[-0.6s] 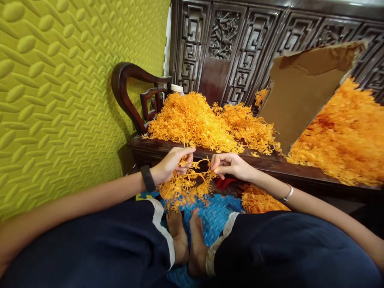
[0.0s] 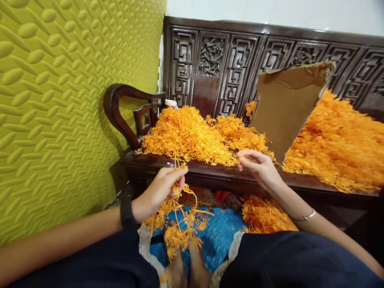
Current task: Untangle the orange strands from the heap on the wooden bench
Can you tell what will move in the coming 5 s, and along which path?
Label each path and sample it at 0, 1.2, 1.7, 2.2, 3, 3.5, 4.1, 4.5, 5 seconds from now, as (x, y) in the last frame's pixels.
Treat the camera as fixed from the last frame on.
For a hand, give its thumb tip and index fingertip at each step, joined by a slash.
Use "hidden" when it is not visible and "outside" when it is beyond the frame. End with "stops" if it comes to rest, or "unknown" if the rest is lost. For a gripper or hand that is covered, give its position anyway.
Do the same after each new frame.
tangled bunch of orange plastic strands: (178, 212) (176, 220) (179, 220) (174, 201) (170, 196) (180, 198) (182, 198) (184, 196) (178, 208)
left hand: (187, 167)/(179, 186) (181, 172)/(181, 183) (183, 168)/(185, 181) (176, 168)/(175, 178) (164, 153)/(164, 162) (196, 180)/(194, 174) (197, 188)/(190, 191) (197, 178)/(188, 184) (198, 198)/(191, 201)
right hand: (241, 159)/(240, 157) (218, 281)/(217, 284) unknown

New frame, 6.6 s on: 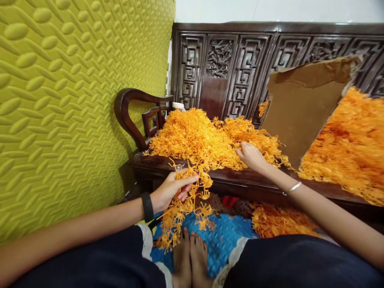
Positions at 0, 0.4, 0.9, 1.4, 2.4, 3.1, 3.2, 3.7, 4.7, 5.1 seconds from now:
tangled bunch of orange plastic strands: (184, 200) (186, 201) (184, 204) (187, 198) (186, 200) (190, 204) (191, 206) (187, 206) (184, 210) (183, 211)
left hand: (198, 177)/(193, 181) (200, 173)/(194, 175) (201, 177)/(196, 184) (205, 192)/(206, 183) (202, 178)/(200, 175) (205, 208)/(214, 201) (206, 209)/(214, 201) (198, 194)/(187, 199) (195, 176)/(190, 191) (199, 184)/(190, 198)
right hand: (237, 149)/(239, 152) (226, 151)/(229, 153) (197, 185)/(201, 174) (202, 191)/(203, 181) (206, 182)/(205, 168) (211, 189)/(209, 192) (211, 189)/(210, 194) (217, 180)/(219, 187) (203, 173)/(202, 181) (198, 189)/(204, 190)

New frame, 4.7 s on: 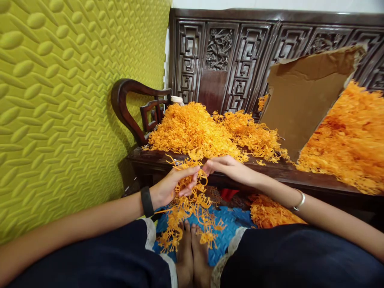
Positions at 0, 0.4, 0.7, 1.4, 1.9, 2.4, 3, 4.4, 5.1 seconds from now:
tangled bunch of orange plastic strands: (189, 202) (188, 203) (189, 210) (194, 214) (189, 211) (190, 211) (174, 198) (182, 206) (188, 205)
left hand: (199, 168)/(194, 183) (204, 176)/(195, 190) (207, 190)/(198, 203) (215, 203)/(204, 209) (206, 187)/(204, 201) (210, 204)/(201, 210) (188, 182)/(175, 192) (200, 180)/(184, 191) (197, 161)/(185, 175)
right hand: (207, 165)/(205, 174) (203, 181)/(208, 182) (213, 194)/(221, 201) (228, 203)/(239, 210) (213, 196)/(215, 193) (218, 197)/(216, 199) (245, 174)/(245, 175) (235, 162)/(243, 173) (265, 130)/(258, 138)

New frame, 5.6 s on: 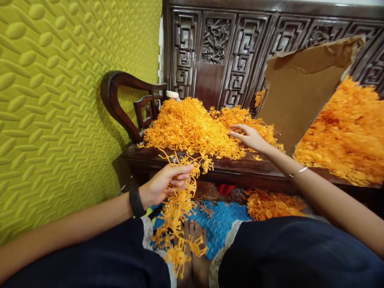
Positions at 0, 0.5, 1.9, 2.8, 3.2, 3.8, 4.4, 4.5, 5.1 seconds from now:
tangled bunch of orange plastic strands: (180, 203) (176, 206) (184, 208) (181, 206) (175, 203) (179, 202) (173, 200) (168, 202) (184, 217)
left hand: (193, 167)/(178, 179) (195, 172)/(179, 184) (198, 169)/(185, 182) (196, 170)/(181, 183) (190, 170)/(176, 182) (191, 164)/(176, 177) (183, 165)/(168, 178) (185, 173)/(169, 184) (206, 200)/(183, 205)
right hand: (229, 133)/(227, 130) (216, 161)/(217, 163) (232, 135)/(233, 130) (229, 151)/(233, 157) (240, 141)/(244, 145) (222, 150)/(212, 142) (209, 160)/(216, 164) (218, 170)/(227, 172) (266, 163)/(278, 165)

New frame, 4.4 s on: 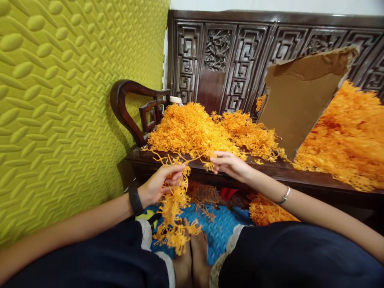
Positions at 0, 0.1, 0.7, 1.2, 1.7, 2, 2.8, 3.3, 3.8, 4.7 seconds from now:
tangled bunch of orange plastic strands: (176, 202) (171, 203) (187, 217) (187, 205) (185, 208) (184, 208) (185, 207) (180, 212) stops
left hand: (185, 167)/(171, 180) (187, 176)/(172, 186) (207, 202)/(185, 206) (204, 181)/(183, 193) (202, 180)/(183, 192) (202, 177)/(183, 190) (197, 161)/(183, 178) (200, 198)/(178, 201) (197, 166)/(183, 181) (200, 169)/(192, 188)
right hand: (211, 164)/(217, 168) (220, 173)/(228, 175) (266, 167)/(278, 169) (236, 137)/(241, 140) (234, 139)/(229, 133) (221, 135)/(214, 134) (204, 160)/(202, 169) (254, 198)/(268, 198) (230, 138)/(233, 142) (200, 182)/(206, 189)

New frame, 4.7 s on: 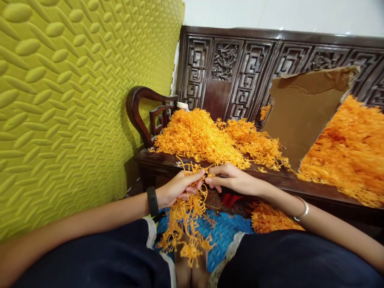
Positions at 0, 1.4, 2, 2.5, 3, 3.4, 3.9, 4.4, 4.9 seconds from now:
tangled bunch of orange plastic strands: (188, 210) (195, 219) (192, 222) (192, 216) (194, 212) (190, 212) (191, 211) (191, 222) (191, 208)
left hand: (207, 172)/(198, 189) (228, 191)/(219, 207) (216, 175)/(206, 199) (217, 184)/(207, 198) (210, 169)/(205, 182) (210, 177)/(202, 191) (208, 177)/(201, 189) (219, 209)/(203, 218) (205, 176)/(195, 188)
right hand: (206, 184)/(211, 191) (217, 201)/(231, 195) (219, 191)/(229, 194) (222, 189)/(231, 195) (213, 178)/(212, 173) (215, 183)/(217, 184) (208, 193)/(209, 190) (232, 221)/(238, 228) (234, 151)/(232, 141)

